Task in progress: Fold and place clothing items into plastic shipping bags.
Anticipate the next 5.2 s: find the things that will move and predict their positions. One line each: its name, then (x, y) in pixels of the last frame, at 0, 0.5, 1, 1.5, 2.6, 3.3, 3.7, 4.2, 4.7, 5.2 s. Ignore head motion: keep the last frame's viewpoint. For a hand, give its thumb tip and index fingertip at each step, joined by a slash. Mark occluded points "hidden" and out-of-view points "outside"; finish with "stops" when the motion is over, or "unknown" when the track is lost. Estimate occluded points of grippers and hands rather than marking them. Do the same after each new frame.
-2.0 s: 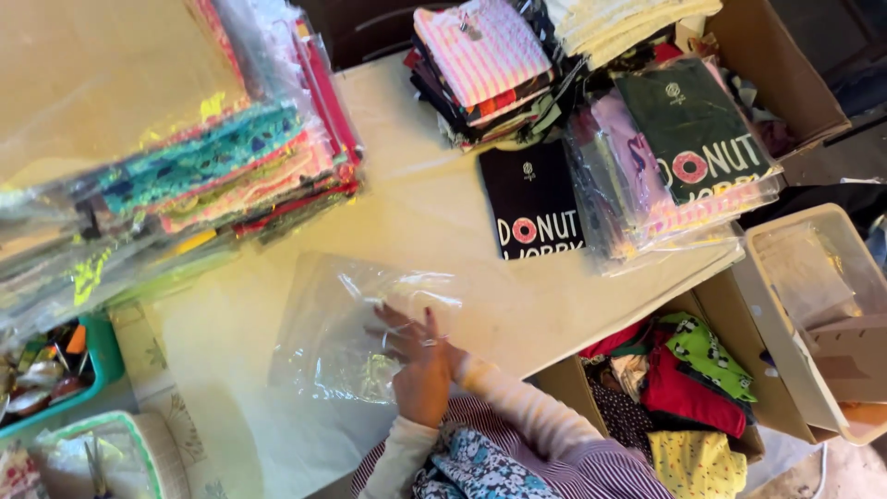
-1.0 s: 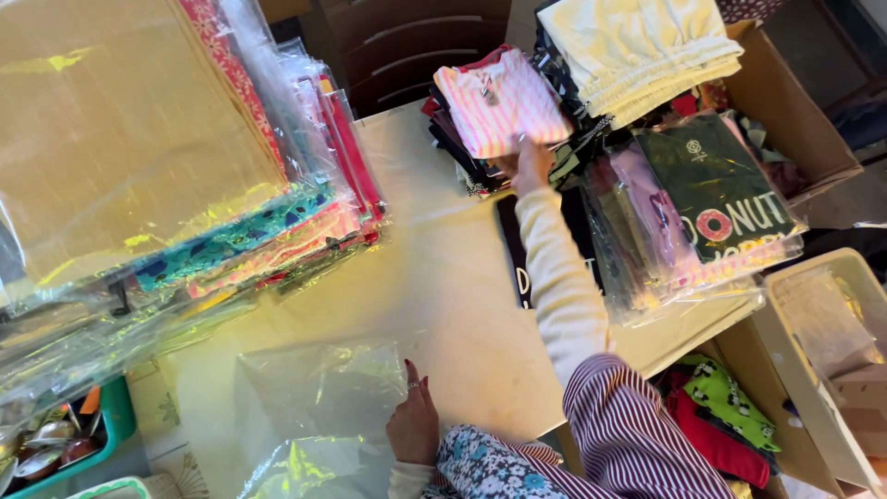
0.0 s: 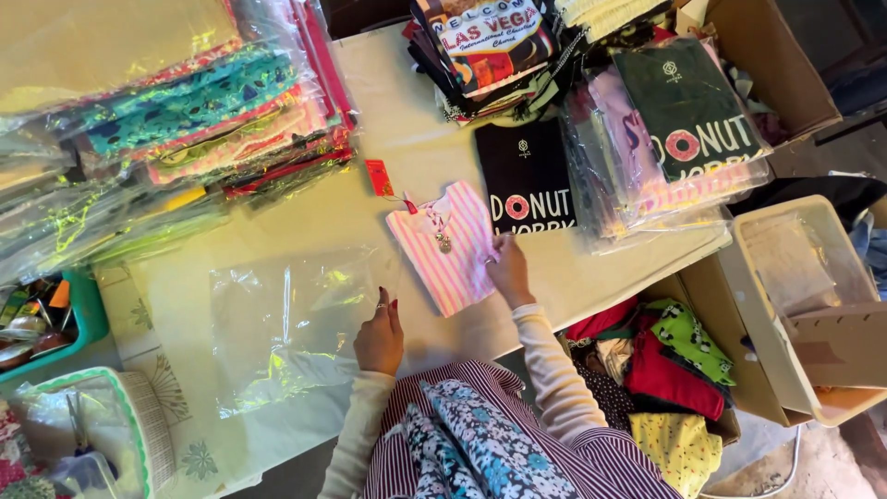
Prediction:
pink striped top with red tag: (449, 249) (434, 238) (399, 308) (481, 260) (397, 274) (385, 269) (416, 267) (418, 274) (420, 284) (433, 295)
clear plastic bag: (298, 330) (290, 334) (315, 300) (252, 325) (358, 269) (406, 280) (415, 269) (420, 279) (421, 281) (426, 289)
left hand: (394, 308)/(383, 290) (390, 304)/(379, 286) (414, 311)/(409, 301) (345, 298)/(340, 274) (441, 320)/(440, 294) (487, 348)/(494, 327) (473, 344)/(472, 330) (490, 362)/(507, 342) (479, 352)/(470, 335) (387, 311)/(380, 307)
right hand: (488, 255)/(496, 243) (457, 284)/(450, 262) (453, 347)/(425, 324) (489, 290)/(478, 281) (413, 319)/(401, 288) (404, 305)/(394, 291) (438, 289)/(446, 252) (396, 311)/(391, 280) (396, 306)/(401, 263) (405, 318)/(417, 290)

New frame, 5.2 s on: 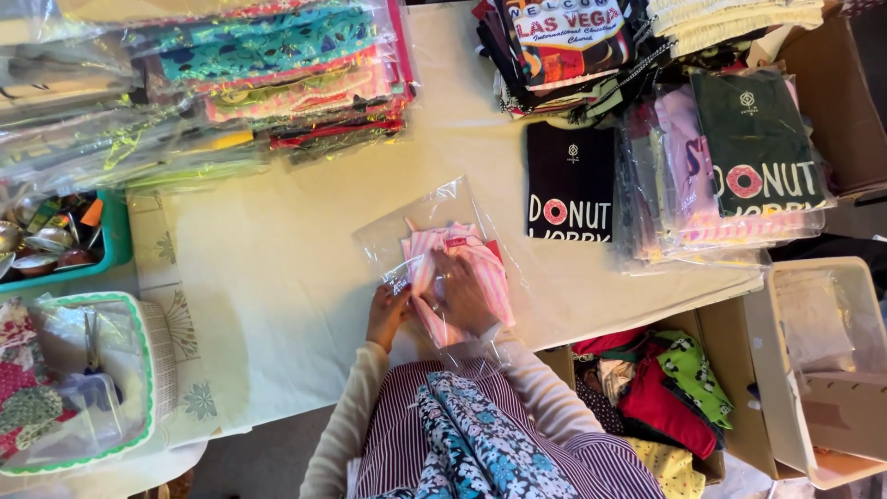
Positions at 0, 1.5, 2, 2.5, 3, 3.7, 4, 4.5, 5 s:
pink striped top with red tag: (455, 281) (448, 283) (443, 286) (441, 289) (438, 296) (434, 296) (436, 293) stops
right hand: (423, 299)/(438, 274) (448, 279)/(449, 252) (472, 260)/(471, 241) (462, 259)/(460, 260) (447, 293)/(439, 272) (457, 263)/(463, 244) (459, 258)/(471, 236) (449, 253)/(459, 236) (453, 267)/(458, 242)

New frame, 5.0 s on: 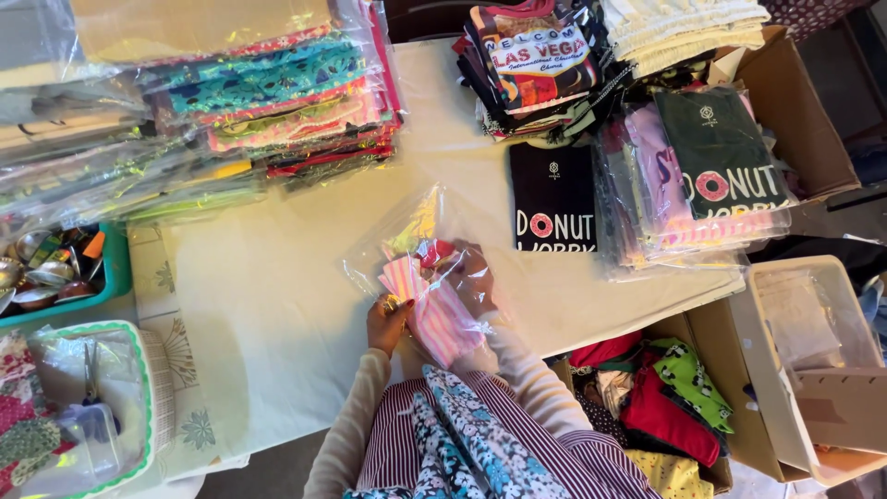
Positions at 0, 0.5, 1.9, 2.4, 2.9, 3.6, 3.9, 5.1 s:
pink striped top with red tag: (437, 302) (439, 299) (432, 275) (436, 260) (441, 256) (430, 259) (430, 252) (413, 250)
clear plastic bag: (428, 284) (431, 285) (432, 274) (434, 267) (434, 268) (435, 270) (428, 270) (428, 276)
left hand: (411, 302)/(401, 298) (398, 298)/(394, 296) (390, 280)/(387, 299) (373, 277)/(378, 273) (381, 281)/(384, 281) (376, 282)/(384, 280) (375, 285)/(383, 283) (389, 294)/(354, 282)
right hand: (446, 274)/(451, 250) (482, 313)/(470, 291) (435, 280)/(440, 267) (428, 286)/(436, 247) (404, 259)/(405, 246) (403, 277)/(390, 255) (393, 268)/(382, 233) (492, 351)/(486, 328)

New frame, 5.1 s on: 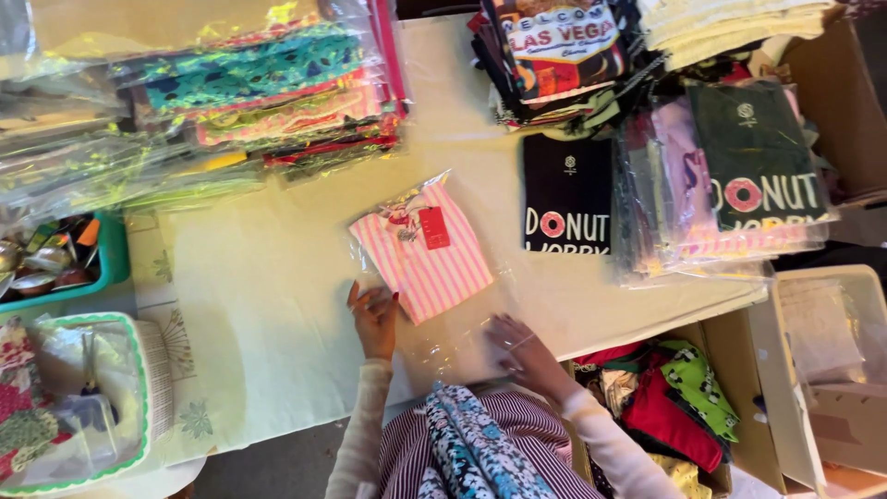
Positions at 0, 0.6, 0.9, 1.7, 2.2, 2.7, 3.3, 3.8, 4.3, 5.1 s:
pink striped top with red tag: (421, 254) (423, 256) (424, 275) (416, 298) (503, 320) (847, 131) (759, 141) stops
clear plastic bag: (437, 281) (437, 286) (425, 282) (414, 299) (511, 325) (847, 136) (761, 152) stops
clear plastic bag: hidden hidden hidden hidden hidden hidden hidden (800, 307) (787, 297) (721, 281)
left hand: (395, 297)/(360, 282) (412, 345)/(385, 325) (359, 325)/(364, 300) (393, 297)/(406, 287) (455, 285)/(479, 272) (721, 236)/(757, 229) (642, 224)/(678, 205) (511, 307)/(510, 280) (483, 287)/(475, 271) (614, 313)/(616, 286)
right hand: (499, 361)/(494, 337) (513, 288)/(508, 256) (514, 297)/(502, 261) (445, 332)/(446, 282) (554, 348)/(542, 318) outside (802, 248)/(827, 219) (750, 313)/(774, 324) (753, 320)/(753, 326) (684, 369)/(688, 346)

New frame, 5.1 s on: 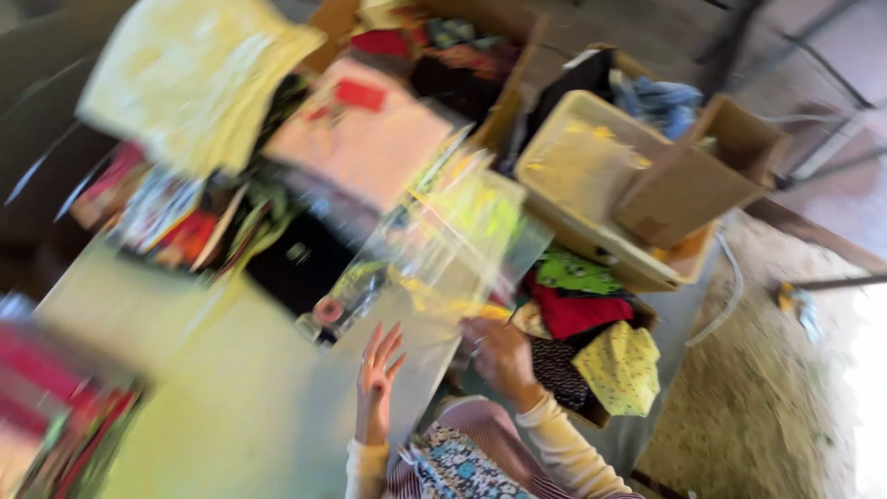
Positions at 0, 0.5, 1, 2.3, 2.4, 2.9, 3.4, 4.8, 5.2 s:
clear plastic bag: (443, 249) (296, 415) (234, 495) outside outside outside outside outside outside
Las Vegas print T-shirt: (159, 211) (159, 211) (159, 211) (159, 211) (159, 211) (159, 211) (159, 211) (294, 391) (299, 399)
left hand: (384, 361)/(381, 323) (288, 458)/(289, 460) outside outside/(289, 489) outside/(317, 474) outside/(306, 481) (274, 488)/(250, 467) (301, 453)/(298, 451) (310, 448)/(307, 446)
right hand: (482, 342)/(464, 326) (359, 420)/(344, 378) (307, 489)/(269, 489) outside outside outside/(179, 476) (270, 271)/(258, 269) (361, 344)/(382, 329) (349, 379)/(351, 366)

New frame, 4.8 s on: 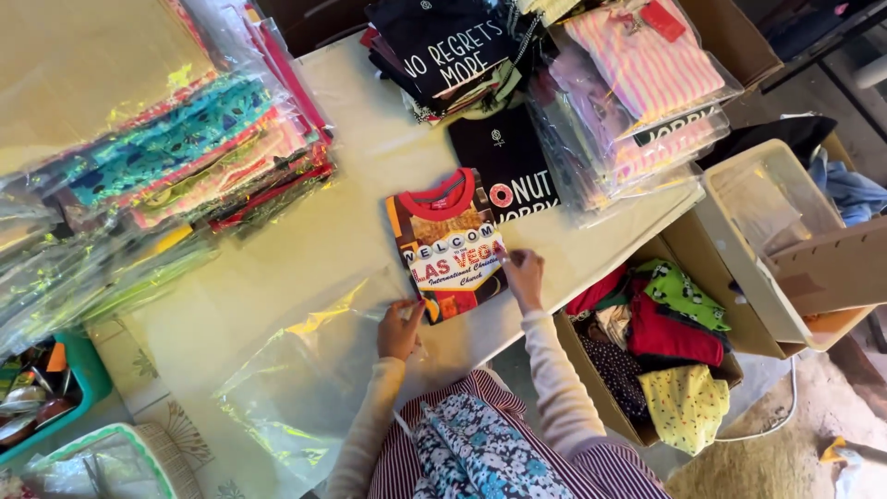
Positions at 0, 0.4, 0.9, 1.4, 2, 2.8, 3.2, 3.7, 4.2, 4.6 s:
clear plastic bag: (308, 381) (308, 381) (308, 381) (275, 400) (317, 321) (328, 319) (322, 321) (343, 317) (413, 300) (419, 289)
Las Vegas print T-shirt: (449, 249) (448, 259) (441, 257) (437, 259) (490, 253) (494, 260) (431, 290) (426, 311) (399, 282) (418, 275)
left hand: (424, 305)/(413, 306) (426, 308)/(414, 309) (450, 314)/(437, 303) (395, 332)/(357, 316) (419, 295)/(418, 285) (383, 283)/(397, 265) (356, 280)/(374, 257) (425, 295)/(440, 280) (516, 360)/(510, 356) (381, 327)/(368, 320)
right hand: (502, 250)/(520, 250) (481, 272)/(480, 266) (459, 298)/(459, 254) (423, 319)/(450, 252) (506, 292)/(508, 261) (501, 303)/(503, 283) (471, 337)/(461, 310) (474, 346)/(458, 324) (435, 318)/(437, 285) (417, 332)/(417, 289)

